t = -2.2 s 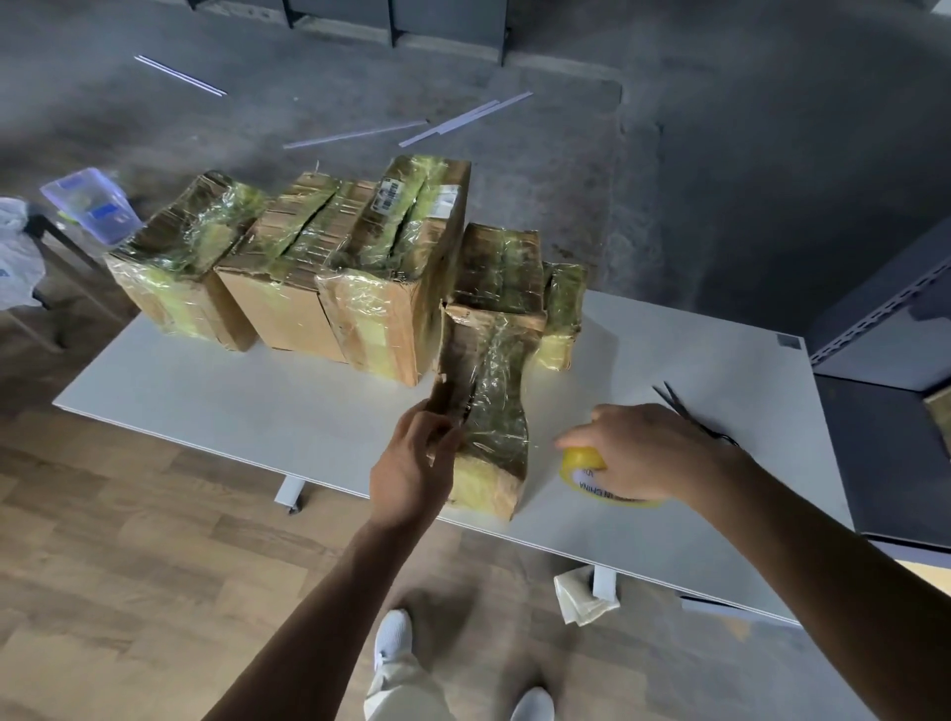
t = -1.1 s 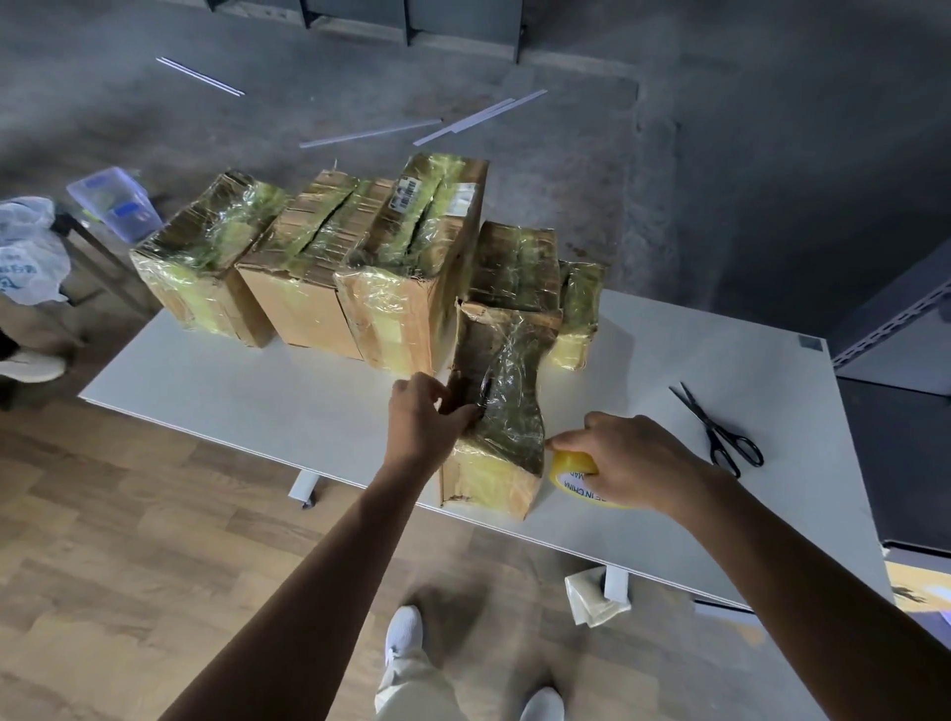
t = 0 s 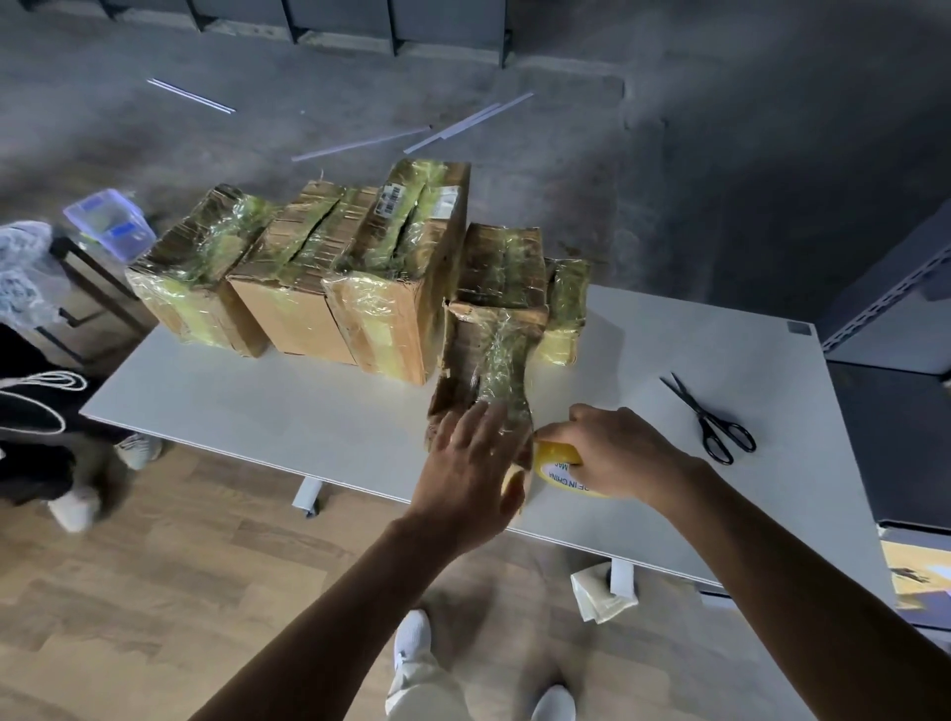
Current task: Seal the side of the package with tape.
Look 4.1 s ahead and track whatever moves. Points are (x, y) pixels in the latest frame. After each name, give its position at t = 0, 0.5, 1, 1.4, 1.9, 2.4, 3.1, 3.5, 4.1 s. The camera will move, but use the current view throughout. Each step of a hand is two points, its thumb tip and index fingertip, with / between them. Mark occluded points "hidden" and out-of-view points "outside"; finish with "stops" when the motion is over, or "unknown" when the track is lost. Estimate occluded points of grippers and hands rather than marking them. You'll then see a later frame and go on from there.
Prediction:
worn cardboard box with torn white label: (481, 394) (499, 404) (478, 416) (474, 423) (476, 421) (477, 425) (480, 422) (517, 413) (530, 428)
yellow tape roll: (565, 464) (584, 435) (582, 469) (562, 467) (559, 463) (602, 470) (597, 501) (649, 428) (625, 410)
left hand: (514, 475)/(517, 426) (493, 475)/(522, 415) (465, 506)/(482, 454) (435, 507)/(446, 463) (458, 500)/(476, 466) (449, 517)/(468, 471) (486, 524)/(504, 476) (543, 459)/(530, 424) (545, 474)/(545, 407)
right hand: (560, 448)/(521, 420) (580, 444)/(557, 389) (584, 499)/(546, 451) (587, 470)/(536, 433) (549, 452)/(509, 423) (583, 467)/(543, 433) (617, 507)/(578, 460) (659, 413)/(647, 361) (625, 387)/(588, 350)

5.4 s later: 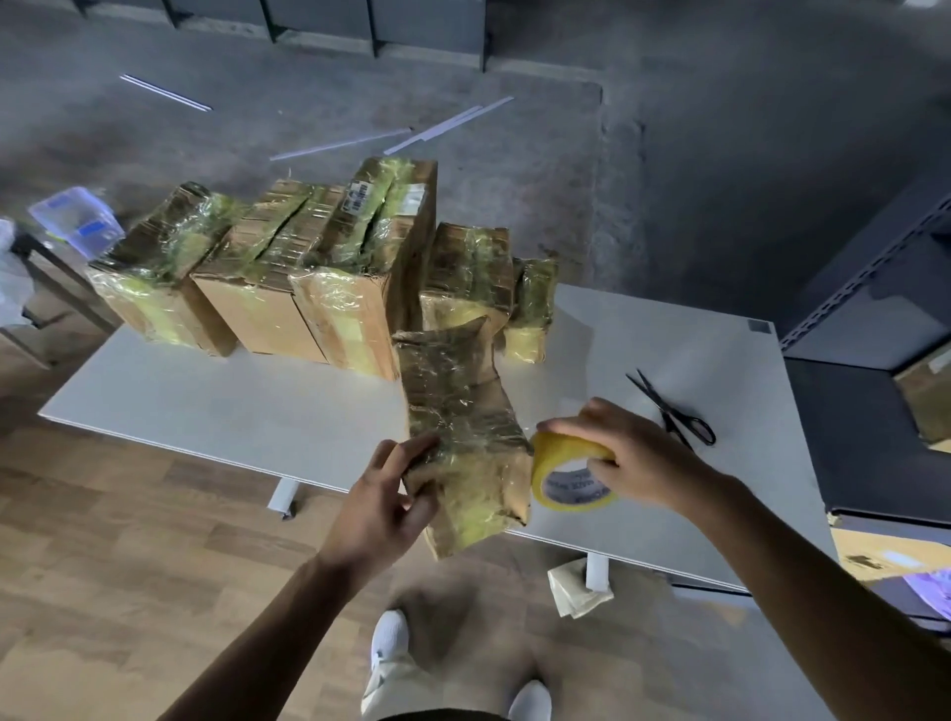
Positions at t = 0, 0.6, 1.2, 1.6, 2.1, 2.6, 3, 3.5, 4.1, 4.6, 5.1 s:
worn cardboard box with torn white label: (464, 431) (469, 403) (452, 400) (457, 399) (459, 399) (459, 404) (458, 411) (440, 415) stops
yellow tape roll: (574, 470) (544, 476) (557, 461) (563, 462) (586, 462) (591, 464) (568, 469) (549, 459) (575, 468) (555, 489) (561, 476)
left hand: (432, 484)/(440, 430) (465, 481)/(484, 423) (422, 462)/(429, 427) (425, 462)/(431, 428) (415, 468)/(422, 429) (391, 479)/(402, 435) (393, 491)/(388, 437) (420, 523)/(441, 480) (441, 535)/(460, 481) (495, 471)/(523, 444) (477, 504)/(497, 481)
right hand: (599, 452)/(541, 422) (567, 481)/(520, 451) (570, 476)/(526, 434) (593, 475)/(547, 428) (602, 481)/(557, 440) (610, 491)/(566, 442) (586, 487)/(541, 446) (574, 466)/(533, 417) (584, 479)/(556, 449) (557, 482)/(529, 456) (583, 476)/(550, 440)

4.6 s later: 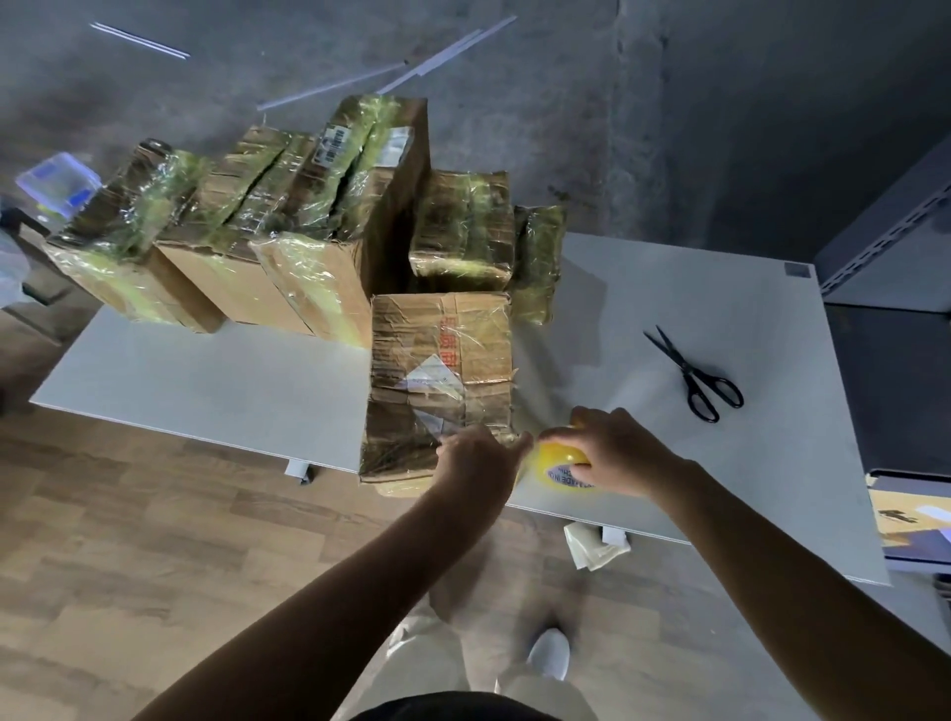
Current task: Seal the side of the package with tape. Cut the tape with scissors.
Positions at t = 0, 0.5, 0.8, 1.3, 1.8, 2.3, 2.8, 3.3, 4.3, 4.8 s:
black-handled scissors: (694, 373) (694, 373) (694, 373) (694, 373) (687, 367) (682, 392) (619, 407) (583, 467) (570, 549) (549, 513)
left hand: (498, 450)/(529, 419) (480, 485)/(501, 459) (483, 484)/(503, 449) (493, 489)/(503, 441) (567, 476)/(580, 449) (571, 489)/(587, 469) (458, 485)/(486, 426) (431, 482)/(456, 442) (500, 469)/(510, 441) (502, 460)/(511, 442)
right hand: (567, 458)/(536, 431) (596, 450)/(559, 412) (595, 453)/(562, 406) (607, 441)/(604, 394) (703, 398)/(700, 380) (687, 407)/(697, 409) (614, 451)/(614, 418) (557, 466)/(573, 473) (555, 544)/(547, 570) (536, 508)/(521, 531)

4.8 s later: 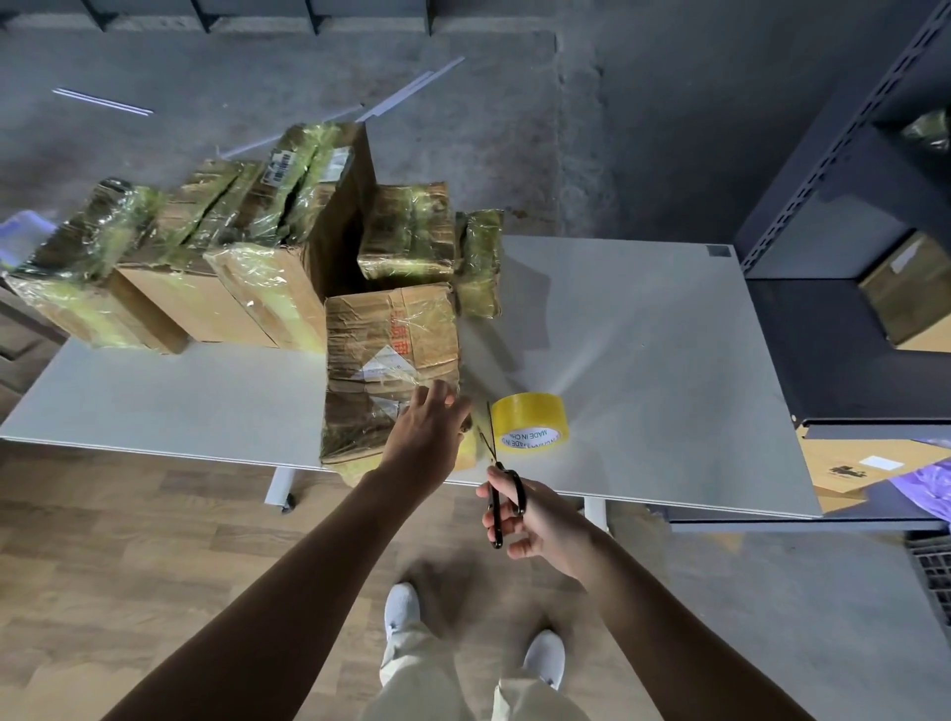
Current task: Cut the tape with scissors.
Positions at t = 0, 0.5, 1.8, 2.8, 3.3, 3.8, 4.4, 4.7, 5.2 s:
yellow tape roll: (529, 421) (529, 421) (529, 421) (525, 411) (592, 361) (597, 289) stops
black-handled scissors: (499, 476) (493, 466) (500, 457) (535, 437) (612, 377) (654, 338) (651, 380) (633, 382) (607, 382)
left hand: (454, 433)/(461, 416) (452, 437)/(461, 418) (452, 432)/(463, 416) (455, 433)/(469, 417) (469, 437)/(470, 411) (442, 447)/(453, 444) (452, 458)/(456, 447) (487, 429)/(484, 428) (480, 418)/(472, 411)
right hand: (485, 470)/(475, 496) (472, 464)/(471, 484) (476, 455)/(488, 484) (510, 434)/(525, 463) (587, 370)/(582, 384) (625, 345)/(649, 367) (642, 404)/(669, 393) (626, 405)/(649, 397) (604, 403)/(613, 396)

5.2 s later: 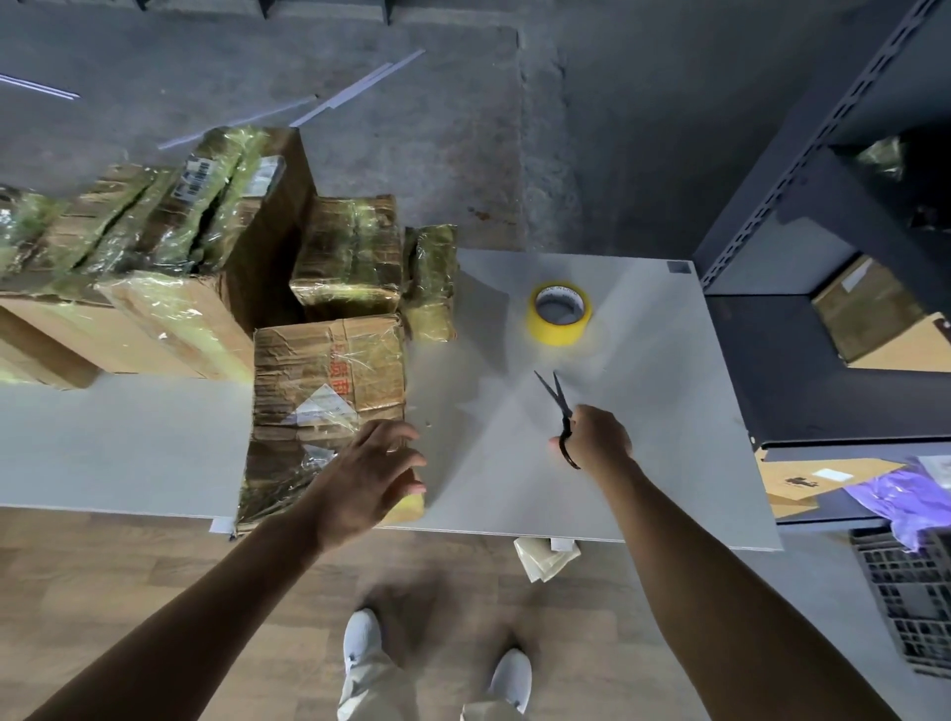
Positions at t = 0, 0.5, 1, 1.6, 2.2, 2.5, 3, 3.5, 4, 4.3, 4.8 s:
worn cardboard box with torn white label: (327, 421) (327, 421) (327, 421) (328, 428) (327, 439) (332, 408) (422, 272) (509, 203) (676, 192) (658, 242) (639, 259)
left hand: (426, 473)/(419, 460) (406, 487)/(394, 472) (394, 489)/(397, 479) (272, 476)/(236, 454) (263, 450)/(240, 433) (227, 429)/(199, 393) (342, 313)/(323, 301) (489, 237)/(488, 248) (554, 200)/(553, 174) (573, 236)/(573, 210) (574, 265)/(587, 254)
right hand: (565, 436)/(574, 428) (530, 429)/(529, 431) (405, 463)/(424, 474) (381, 466)/(417, 486) (364, 427)/(410, 459) (377, 416)/(396, 433) (476, 285)/(500, 295) (582, 247)/(623, 271) (740, 245)/(739, 259) (732, 280)/(732, 283) (718, 289)/(724, 282)

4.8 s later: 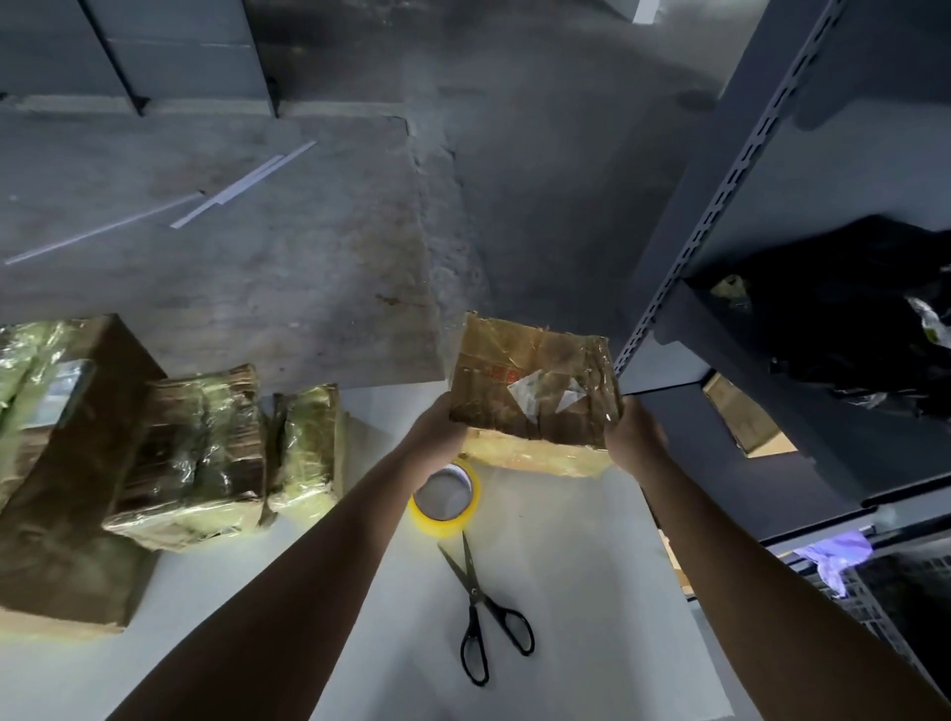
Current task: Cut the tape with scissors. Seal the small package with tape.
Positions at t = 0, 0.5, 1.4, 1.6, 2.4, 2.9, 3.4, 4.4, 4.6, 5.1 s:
yellow tape roll: (444, 498) (444, 498) (444, 498) (444, 498) (439, 495) (364, 486) (309, 494) (306, 551) (297, 562) (317, 571)
small tape-wrapped package: (306, 450) (306, 450) (311, 429) (319, 441) (349, 566) (354, 582) stops
left hand: (463, 427)/(477, 406) (424, 432)/(415, 392) (288, 498)/(304, 454) (280, 517)/(304, 478) (321, 589)/(333, 559) (340, 510)/(336, 506) (295, 487)/(289, 502) (246, 555)/(262, 574) (240, 581)/(247, 580) (201, 573)/(176, 598)
right hand: (615, 424)/(619, 412) (504, 412)/(508, 381) (294, 458)/(326, 446) (307, 471)/(331, 467) (431, 532)/(436, 504) (377, 518)/(387, 502) (328, 545)/(343, 513) (328, 554)/(347, 516) (317, 567)/(341, 529) (344, 568)/(345, 531)

